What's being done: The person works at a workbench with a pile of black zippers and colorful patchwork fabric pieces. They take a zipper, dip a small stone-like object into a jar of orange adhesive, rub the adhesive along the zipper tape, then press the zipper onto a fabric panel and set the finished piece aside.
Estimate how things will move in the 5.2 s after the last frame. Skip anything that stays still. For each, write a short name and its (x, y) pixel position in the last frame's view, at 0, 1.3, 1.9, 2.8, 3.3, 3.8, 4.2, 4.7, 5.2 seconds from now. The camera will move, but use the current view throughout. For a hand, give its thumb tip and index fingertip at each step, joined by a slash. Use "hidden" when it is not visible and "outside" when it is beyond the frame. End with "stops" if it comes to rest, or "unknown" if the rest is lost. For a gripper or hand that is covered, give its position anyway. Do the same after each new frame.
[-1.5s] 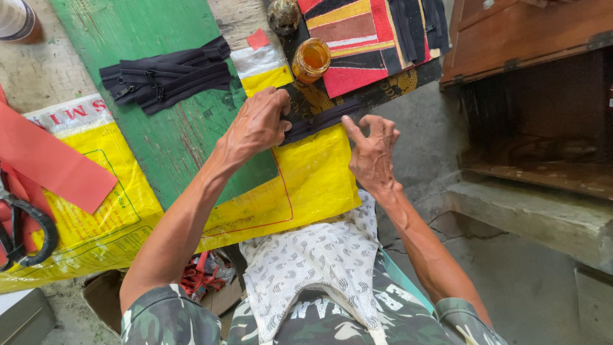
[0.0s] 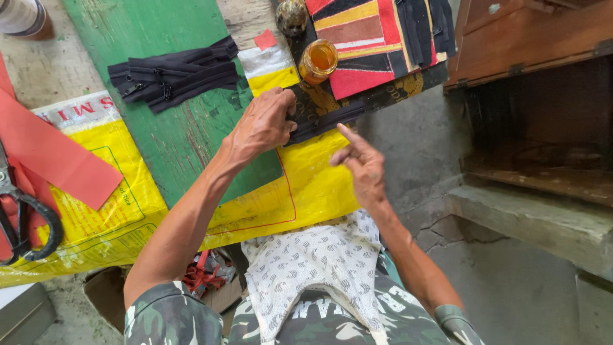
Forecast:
black zipper: (324, 122) (324, 122) (324, 121) (312, 127) (310, 129) (309, 127) (353, 112) (323, 123) (324, 122)
left hand: (293, 129)/(286, 113) (293, 128)/(287, 112) (293, 128)/(288, 113) (286, 136)/(289, 130) (285, 134)/(287, 131) (290, 141)/(296, 129) (273, 97)/(274, 72) (295, 129)/(292, 122) (296, 135)/(293, 130)
right hand: (348, 155)/(344, 125) (322, 175)/(307, 137) (314, 176)/(297, 135) (332, 140)/(316, 103) (327, 127)/(321, 96) (314, 132)/(304, 91) (362, 109)/(403, 60) (349, 118)/(378, 87) (349, 117)/(376, 88)

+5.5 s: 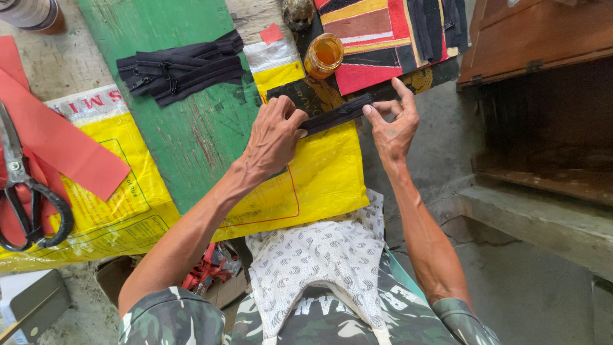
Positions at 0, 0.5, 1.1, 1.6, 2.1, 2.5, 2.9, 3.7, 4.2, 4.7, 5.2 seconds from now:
left hand: (303, 135)/(303, 120) (295, 138)/(334, 124) (295, 140)/(329, 128) (297, 140)/(331, 127) (296, 142)/(330, 127) (296, 143)/(331, 128) (296, 142)/(329, 128) (297, 142)/(330, 128) (301, 141)/(331, 127) (300, 143)/(332, 126) (302, 141)/(337, 119)
right hand: (364, 106)/(393, 75) (365, 105)/(396, 73) (366, 104)/(397, 71) (367, 105)/(394, 72) (367, 108)/(398, 75) (358, 115)/(393, 84) (344, 120)/(388, 86) (355, 111)/(392, 81) (364, 71)/(335, 55) (365, 62)/(335, 56) (415, 78)/(392, 66)

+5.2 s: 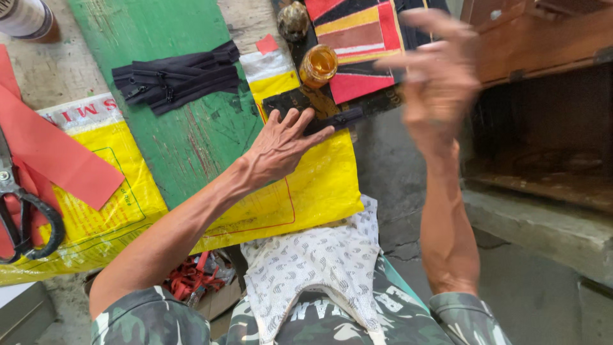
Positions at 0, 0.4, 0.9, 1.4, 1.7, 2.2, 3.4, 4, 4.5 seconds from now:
left hand: (297, 148)/(331, 127) (301, 153)/(336, 131) (302, 151)/(335, 131) (290, 151)/(328, 117) (287, 139)/(310, 100) (278, 120)/(290, 88) (283, 119)/(292, 89) stops
right hand: (405, 87)/(384, 76) (350, 165)/(365, 125) (352, 163)/(361, 119) (349, 167)/(351, 122) (345, 169)/(341, 126) (332, 173)/(318, 137) (319, 181)/(297, 143) (317, 176)/(299, 141) (332, 178)/(325, 134)

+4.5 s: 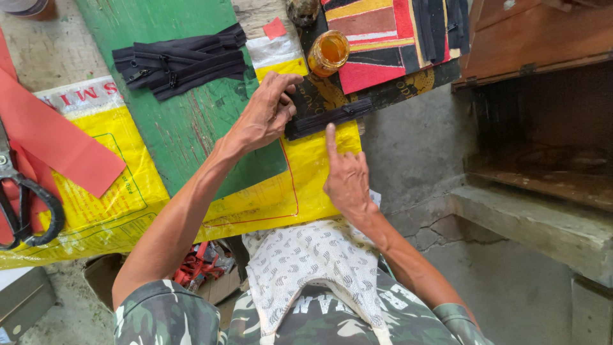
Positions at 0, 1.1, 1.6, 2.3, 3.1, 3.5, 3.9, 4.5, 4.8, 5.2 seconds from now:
right hand: (337, 170)/(332, 125) (380, 63)/(364, 68) (342, 172)/(344, 122) (322, 174)/(303, 134) (369, 65)/(347, 58) (371, 46)/(357, 57) (380, 127)/(370, 109) (386, 133)/(372, 111) (385, 135)/(368, 108) (377, 139)/(360, 117)

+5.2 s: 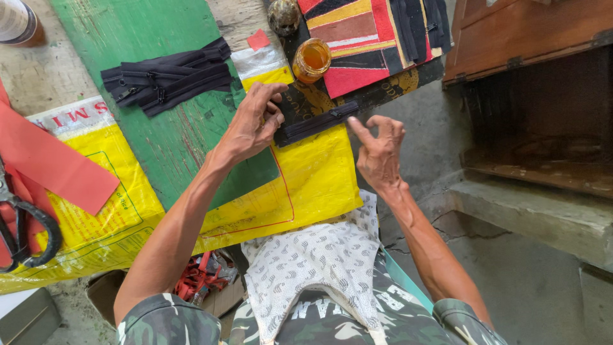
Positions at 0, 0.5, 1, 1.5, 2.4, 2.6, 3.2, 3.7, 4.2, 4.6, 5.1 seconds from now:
black zipper: (317, 123) (317, 122) (317, 122) (318, 122) (318, 121) (326, 116) (321, 109) (320, 104) outside outside outside
left hand: (278, 117)/(286, 88) (278, 117)/(286, 87) (276, 116)/(286, 87) (278, 117)/(286, 88) (281, 114)/(289, 86) (315, 122)/(316, 113) (339, 113)/(338, 109) (333, 118)/(331, 109) outside outside outside
right hand: (369, 141)/(349, 120) (375, 140)/(356, 113) (358, 148)/(341, 124) (347, 150)/(332, 127) (303, 184)/(291, 136) (296, 194)/(297, 147) (291, 185)/(293, 140) (340, 173)/(333, 148) (377, 105)/(385, 71) (377, 98)/(384, 68) (376, 102)/(384, 75)

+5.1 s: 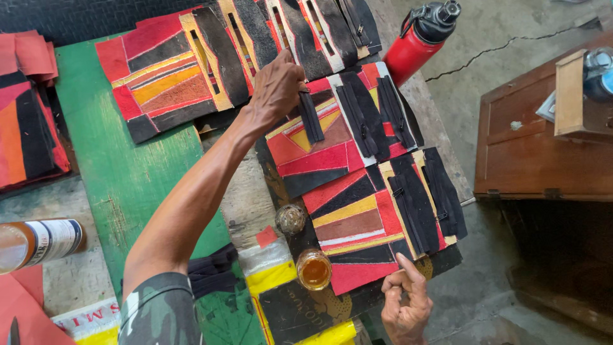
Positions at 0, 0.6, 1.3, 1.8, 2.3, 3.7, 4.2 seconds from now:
black zipper: (308, 110) (312, 101) (334, 23) (323, 24) hidden hidden hidden
black zipper: hidden hidden hidden hidden hidden (280, 306) (349, 296)
left hand: (308, 77)/(295, 86) (305, 64)/(306, 73) outside outside (209, 198)/(219, 174) (277, 303)/(274, 284) (339, 302)/(337, 302)
right hand: (395, 282)/(403, 257) (397, 283)/(403, 257) (389, 286)/(405, 251) (395, 284)/(404, 258) (382, 306)/(404, 282) (339, 338)/(357, 296) (393, 306)/(419, 279)

